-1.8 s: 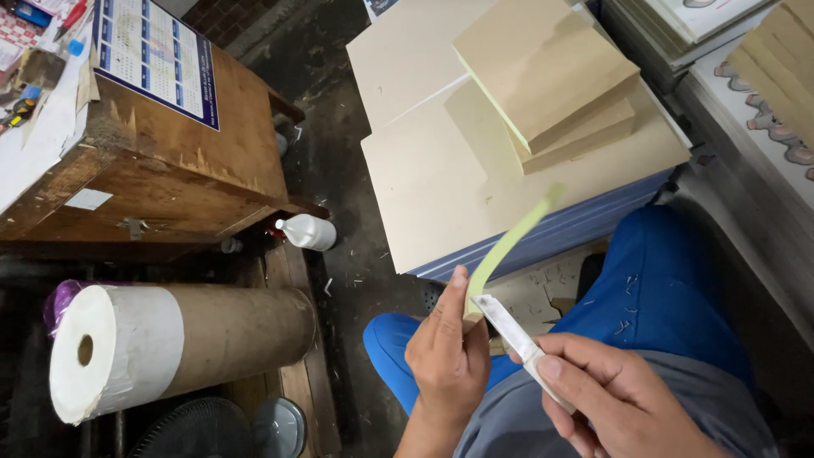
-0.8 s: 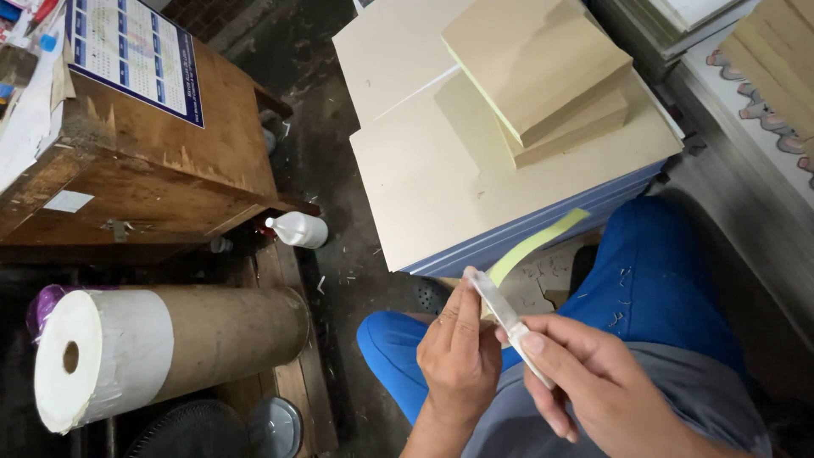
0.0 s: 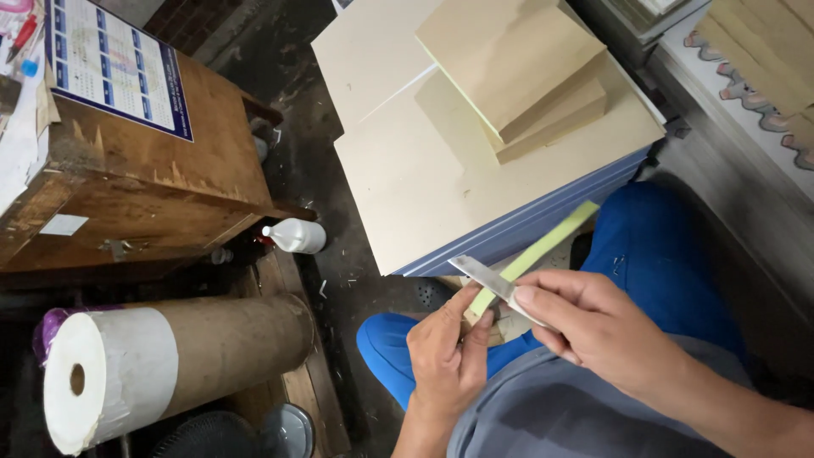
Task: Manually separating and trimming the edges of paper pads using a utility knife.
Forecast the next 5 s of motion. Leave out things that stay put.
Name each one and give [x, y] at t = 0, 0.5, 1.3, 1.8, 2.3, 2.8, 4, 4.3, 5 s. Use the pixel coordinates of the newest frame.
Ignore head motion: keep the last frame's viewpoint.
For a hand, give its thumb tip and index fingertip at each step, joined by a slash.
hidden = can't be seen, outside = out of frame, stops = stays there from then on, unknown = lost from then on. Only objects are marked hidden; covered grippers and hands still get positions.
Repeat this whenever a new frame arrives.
utility knife with white handle: [506, 291] [527, 312] [531, 261] [585, 230] [543, 275] [535, 200] [651, 150] [504, 295] [462, 316]
brown paper pad with green spine: [532, 257] [536, 262] [512, 286] [511, 273] [511, 309] [564, 282] [513, 254] [445, 255] [478, 240]
left hand: [487, 310]/[474, 280] [494, 313]/[486, 280] [498, 318]/[493, 285] [492, 312]/[480, 280] [497, 297]/[497, 276] [436, 287]/[443, 248] [417, 289]/[414, 260] [410, 287]/[403, 267] [429, 305]/[422, 278]
right hand: [526, 291]/[514, 316] [540, 311]/[533, 333] [522, 307]/[522, 277] [551, 240]/[550, 250] [527, 279]/[501, 234] [524, 204]/[500, 214] [608, 192]/[627, 160] [522, 307]/[506, 301] [478, 320]/[463, 340]

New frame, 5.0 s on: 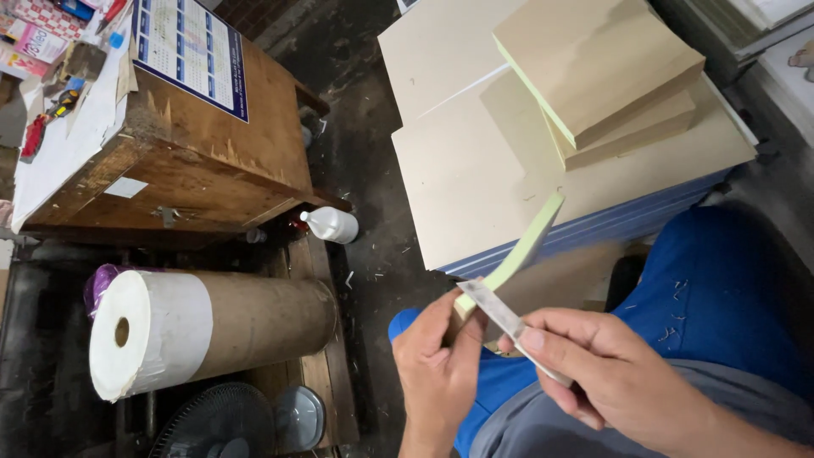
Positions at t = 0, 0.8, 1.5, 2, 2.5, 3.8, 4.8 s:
utility knife with white handle: [513, 327] [512, 332] [547, 323] [565, 316] outside hidden [677, 331]
brown paper pad with green spine: [519, 257] [540, 270] [500, 256] [465, 294] hidden outside hidden
brown paper pad with green spine: [598, 61] [598, 61] [598, 61] [598, 61] [598, 61] [598, 61] [604, 219]
left hand: [479, 312]/[474, 284] [485, 325]/[486, 285] [473, 309]/[463, 273] [464, 337]/[477, 305] unknown
right hand: [530, 333]/[510, 353] [528, 332]/[507, 353] [546, 352]/[539, 352] [548, 321]/[554, 322] outside outside [692, 353]/[677, 334]

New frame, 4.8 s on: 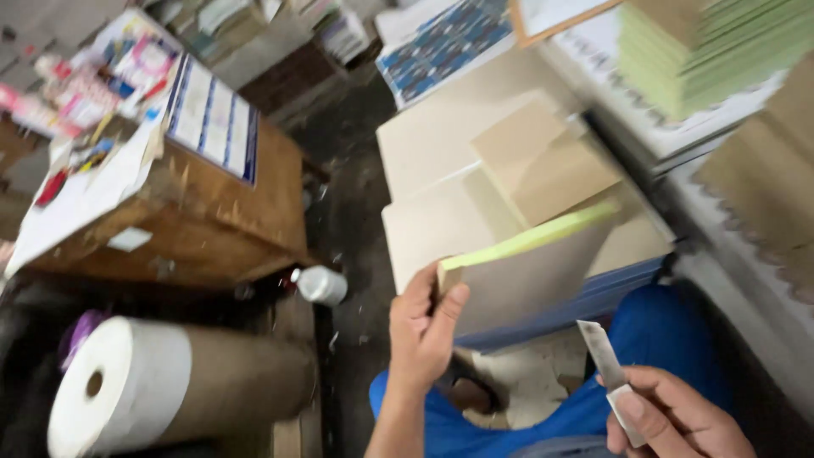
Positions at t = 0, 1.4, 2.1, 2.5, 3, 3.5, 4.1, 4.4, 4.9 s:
utility knife with white handle: [613, 379] [503, 409] [488, 400] [487, 393] [515, 395] [504, 377] [516, 404] [518, 425] [551, 369]
brown paper pad with green spine: [524, 274] [499, 324] [501, 326] [505, 326] [519, 333] [543, 350] [541, 355] [537, 354] [516, 370]
left hand: [463, 285]/[459, 263] [457, 381]/[447, 348] [468, 381]/[447, 352] [471, 380]/[456, 354] [470, 383]/[463, 356] [479, 394]/[478, 364] [478, 396]/[482, 358] [472, 395]/[478, 358] [483, 388]/[481, 355]
right hand: [624, 399]/[615, 382] [519, 417]/[508, 417] [501, 413]/[483, 415] [500, 406]/[479, 406] [531, 406]/[513, 411] [519, 382]/[511, 408] [536, 409]/[522, 427] [542, 433]/[531, 447] [515, 377]/[512, 361]

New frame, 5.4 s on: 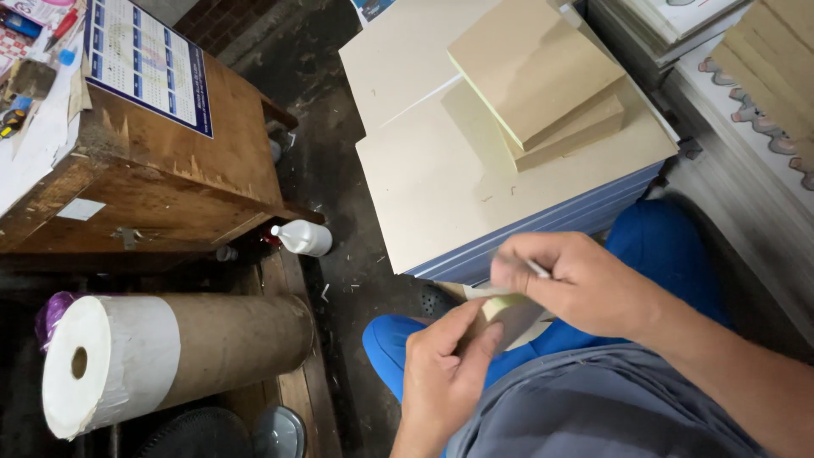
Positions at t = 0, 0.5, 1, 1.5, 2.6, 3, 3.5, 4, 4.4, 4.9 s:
utility knife with white handle: [532, 266] [522, 317] [518, 317] [528, 329] [575, 276] [570, 200] [512, 205] [635, 270] [760, 335] outside
brown paper pad with green spine: [511, 313] [530, 276] [557, 294] [549, 291] [509, 307] [503, 310] [497, 332] [557, 319] [559, 293] [679, 311]
left hand: [498, 331]/[491, 303] [488, 324]/[480, 299] [497, 330]/[494, 305] [499, 333]/[494, 306] [504, 337]/[473, 272] [483, 323]/[467, 270] [421, 278]/[446, 257] [464, 266]/[475, 245] [461, 254]/[452, 212] unknown
right hand: [500, 275]/[507, 286] [546, 321]/[527, 328] [530, 312]/[530, 342] [544, 328]/[531, 341] [558, 279]/[551, 272] [547, 218]/[528, 216] [499, 229]/[487, 245] [471, 250]/[461, 282] [594, 306]/[563, 298] outside

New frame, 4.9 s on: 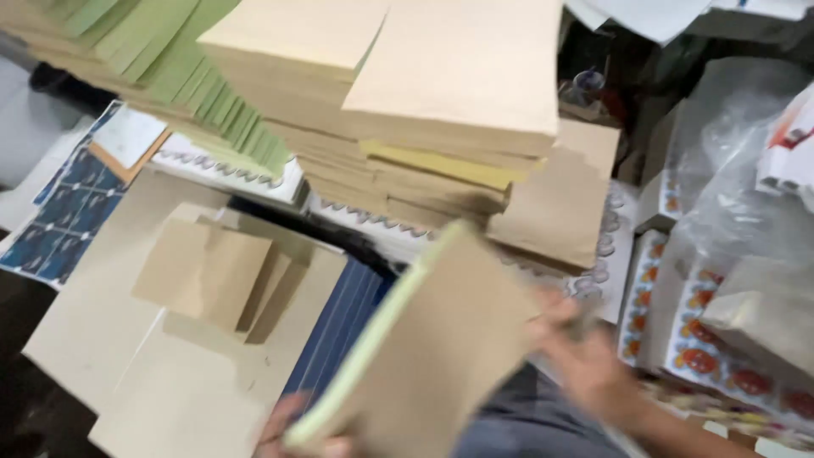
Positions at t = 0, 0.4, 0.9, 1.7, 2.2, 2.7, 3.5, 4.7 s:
utility knife with white handle: [582, 318] hidden hidden [469, 365] [437, 359] [357, 454] outside outside
brown paper pad with green spine: [426, 350] [593, 199] [567, 248] [567, 248] hidden hidden hidden hidden
brown paper pad with green spine: [201, 272] [201, 272] [201, 272] [214, 259] [254, 345] [267, 438] [301, 442] [267, 448]
right hand: [549, 339]/[542, 318] [693, 169]/[696, 156] [603, 210]/[604, 192] [470, 378]/[473, 371] [450, 380]/[436, 364] [374, 453]/[369, 457] outside outside

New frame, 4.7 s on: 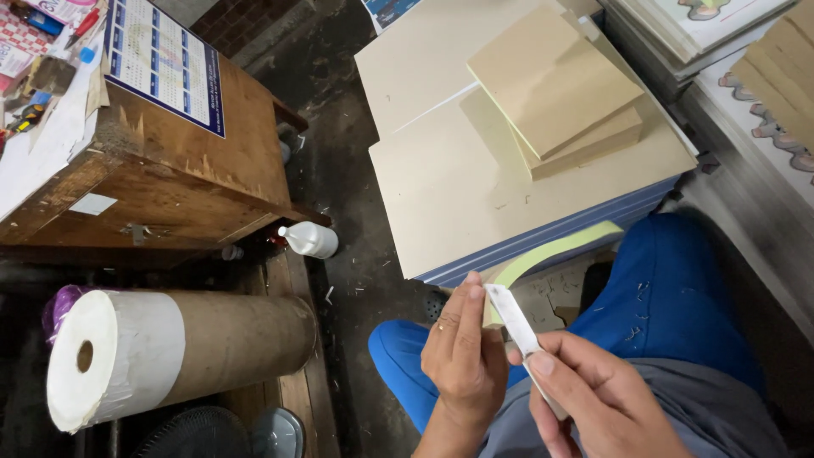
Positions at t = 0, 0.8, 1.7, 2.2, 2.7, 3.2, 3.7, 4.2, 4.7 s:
utility knife with white handle: [524, 341] [534, 307] [533, 291] [567, 265] [533, 311] [538, 319] [538, 343] [537, 337] [594, 279]
brown paper pad with green spine: [547, 256] [565, 265] [570, 268] [531, 296] [564, 286] [582, 299] [585, 298] [586, 297] [523, 306]
left hand: [479, 315]/[471, 282] [499, 321]/[493, 286] [505, 315]/[501, 285] [501, 322]/[493, 292] [500, 327]/[493, 299] [515, 332]/[513, 308] [518, 331]/[519, 307] [514, 328]/[518, 300] [503, 322]/[500, 292]
right hand: [537, 356]/[519, 357] [552, 307]/[533, 325] [552, 299]/[540, 320] [570, 303]/[560, 283] [553, 316]/[538, 351] [561, 326]/[547, 359] [565, 349]/[555, 378] [569, 343]/[558, 372] [560, 296]/[560, 291]

